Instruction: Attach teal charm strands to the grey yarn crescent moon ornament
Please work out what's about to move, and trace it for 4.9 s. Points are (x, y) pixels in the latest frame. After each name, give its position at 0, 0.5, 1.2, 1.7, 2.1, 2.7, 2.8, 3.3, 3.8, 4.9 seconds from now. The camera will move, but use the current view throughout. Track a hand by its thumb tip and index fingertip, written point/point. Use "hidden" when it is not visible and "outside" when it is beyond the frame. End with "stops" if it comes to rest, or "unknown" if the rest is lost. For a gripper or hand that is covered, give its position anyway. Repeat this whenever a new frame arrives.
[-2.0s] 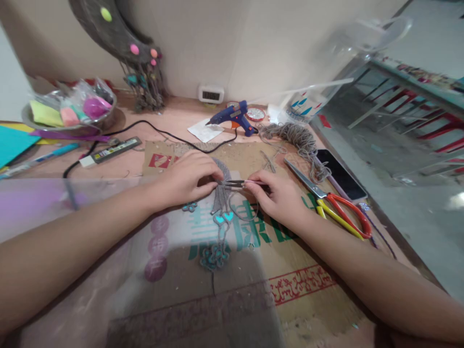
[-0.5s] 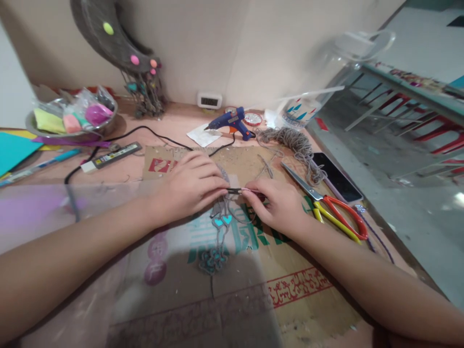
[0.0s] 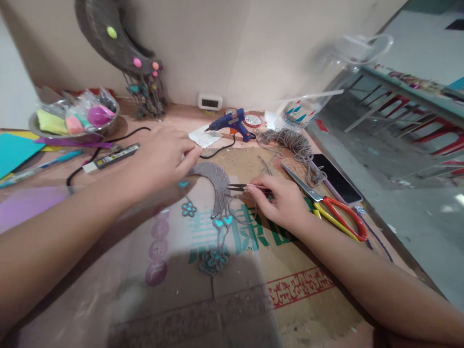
grey yarn crescent moon with teal charms: (218, 178) (220, 180) (220, 181) (222, 180) (221, 164) hidden hidden (225, 140) (218, 151) hidden
small pink thread snips: (244, 188) (242, 193) (257, 172) (258, 177) (260, 171) hidden hidden hidden hidden hidden
left hand: (202, 151)/(191, 162) (215, 181)/(219, 167) (226, 170)/(220, 169) (216, 180)/(218, 164) (209, 149)/(214, 135) (181, 120)/(183, 70) unknown
right hand: (249, 189)/(249, 190) (246, 192)/(248, 194) (253, 177)/(260, 189) (250, 183)/(253, 189) (263, 170)/(258, 167) (263, 160)/(241, 159) (232, 172)/(223, 168) (246, 157)/(249, 170) (236, 163)/(244, 175) (263, 146)/(261, 157)

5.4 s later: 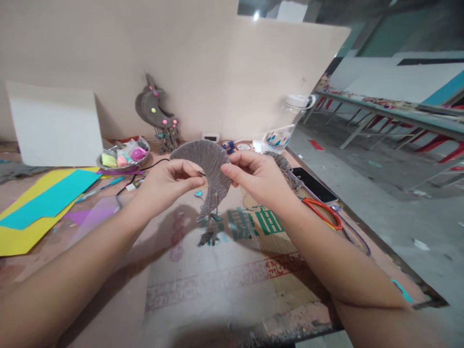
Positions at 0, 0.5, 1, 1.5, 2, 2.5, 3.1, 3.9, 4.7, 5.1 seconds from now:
grey yarn crescent moon with teal charms: (214, 160) (205, 173) (194, 164) (195, 163) (188, 157) (186, 154) (188, 155) stops
small pink thread snips: hidden hidden (248, 177) (254, 163) (219, 176) (207, 185) (209, 184) (212, 180) (232, 185) (243, 163)
left hand: (204, 179)/(196, 181) (205, 174)/(205, 174) (192, 159)/(187, 176) (193, 159)/(189, 175) (187, 153)/(181, 174) (182, 149)/(178, 169) (184, 149)/(181, 166) (186, 153)/(182, 172) (182, 149)/(183, 161) (185, 151)/(185, 164)
right hand: (220, 168)/(223, 172) (208, 177)/(212, 182) (253, 179)/(253, 175) (259, 162)/(258, 163) (220, 182)/(215, 169) (207, 193)/(207, 179) (210, 190)/(206, 180) (214, 186)/(210, 176) (206, 187)/(208, 185) (222, 165)/(228, 181)

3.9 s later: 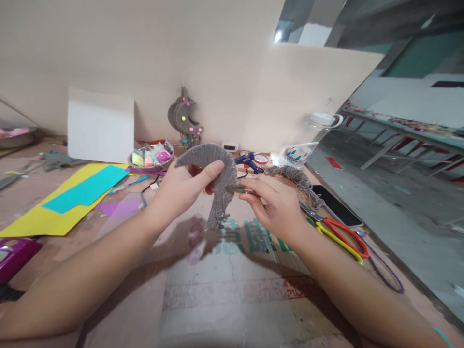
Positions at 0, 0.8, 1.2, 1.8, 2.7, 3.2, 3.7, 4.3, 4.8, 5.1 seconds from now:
grey yarn crescent moon with teal charms: (224, 165) (223, 164) (224, 165) (229, 170) (230, 160) (270, 144) (283, 133) (285, 133) (296, 129) (308, 119)
small pink thread snips: (240, 189) (261, 197) (275, 178) (256, 201) (271, 186) (291, 175) (303, 164) (304, 164) (317, 166) (331, 161)
left hand: (223, 162)/(214, 179) (219, 159)/(216, 169) (221, 161)/(217, 172) (225, 165)/(218, 184) (231, 177)/(221, 183) (236, 181)/(238, 188) (240, 193)/(257, 213) (247, 205)/(249, 212) (229, 187)/(233, 190) (214, 177)/(218, 180)
right hand: (241, 196)/(237, 185) (235, 196)/(235, 194) (253, 177)/(256, 192) (235, 199)/(236, 206) (247, 183)/(241, 180) (266, 169)/(273, 184) (279, 157)/(286, 175) (280, 156)/(287, 175) (288, 156)/(292, 176) (299, 154)/(298, 169)

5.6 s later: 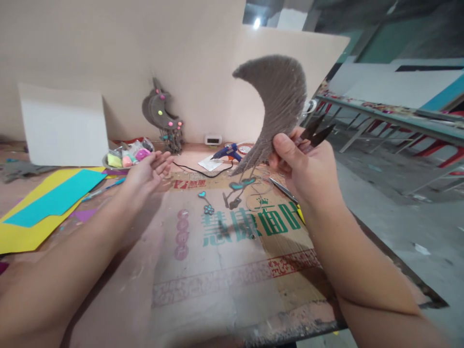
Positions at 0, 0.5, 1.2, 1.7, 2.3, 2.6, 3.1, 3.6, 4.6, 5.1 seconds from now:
grey yarn crescent moon with teal charms: (282, 91) (274, 96) (264, 106) (281, 91) (268, 103) (259, 110) (254, 116) (253, 115) (242, 126) (254, 116)
small pink thread snips: (310, 137) (303, 140) (292, 147) (313, 137) (297, 144) (288, 150) (283, 153) (285, 153) (272, 159) (285, 153)
left hand: (156, 153)/(160, 154) (214, 177)/(218, 183) (230, 200)/(230, 201) (205, 174)/(200, 181) (203, 172)/(200, 174) (219, 188)/(227, 179) (229, 198)/(227, 194) (220, 183)/(219, 190) (218, 178)/(215, 186) (207, 166)/(213, 181)
right hand: (274, 136)/(276, 154) (268, 142)/(268, 155) (263, 144)/(265, 158) (275, 137)/(274, 153) (265, 142)/(267, 156) (259, 145)/(262, 162) (255, 150)/(258, 164) (254, 150)/(258, 166) (242, 160)/(250, 177) (252, 150)/(257, 167)

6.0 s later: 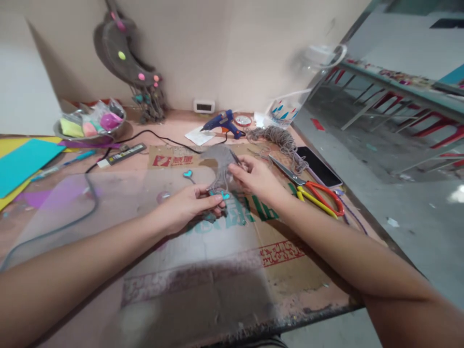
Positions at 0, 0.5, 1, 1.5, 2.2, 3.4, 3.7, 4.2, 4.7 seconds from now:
small pink thread snips: (240, 162) (235, 181) (227, 187) (225, 186) (232, 187) (226, 187) (225, 187) (225, 188) (232, 180)
left hand: (227, 198)/(224, 201) (219, 186)/(219, 191) (222, 189)/(219, 194) (222, 189)/(222, 194) (224, 202)/(222, 214) (212, 189)/(210, 197) (212, 188)/(211, 196) (213, 189)/(212, 196) (218, 201)/(208, 204)
right hand: (229, 163)/(232, 165) (236, 186)/(230, 183) (227, 192)/(224, 189) (226, 190)/(224, 190) (224, 192)/(221, 193) (228, 191)/(224, 187) (225, 192)/(222, 187) (225, 191)/(222, 189) (231, 185)/(227, 178)

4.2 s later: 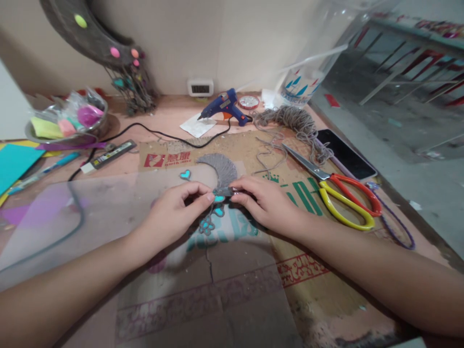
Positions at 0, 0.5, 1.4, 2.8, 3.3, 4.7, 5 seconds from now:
small pink thread snips: (229, 192) (238, 183) (257, 173) stops
left hand: (214, 195)/(214, 203) (222, 210)/(210, 212) (210, 185)/(204, 201) (176, 178)/(181, 172) (197, 194)/(209, 189) (165, 145)/(199, 171) (188, 179)/(190, 171)
right hand: (231, 195)/(226, 192) (237, 188)/(232, 179) (299, 156)/(293, 140) (228, 151)/(225, 152) unknown

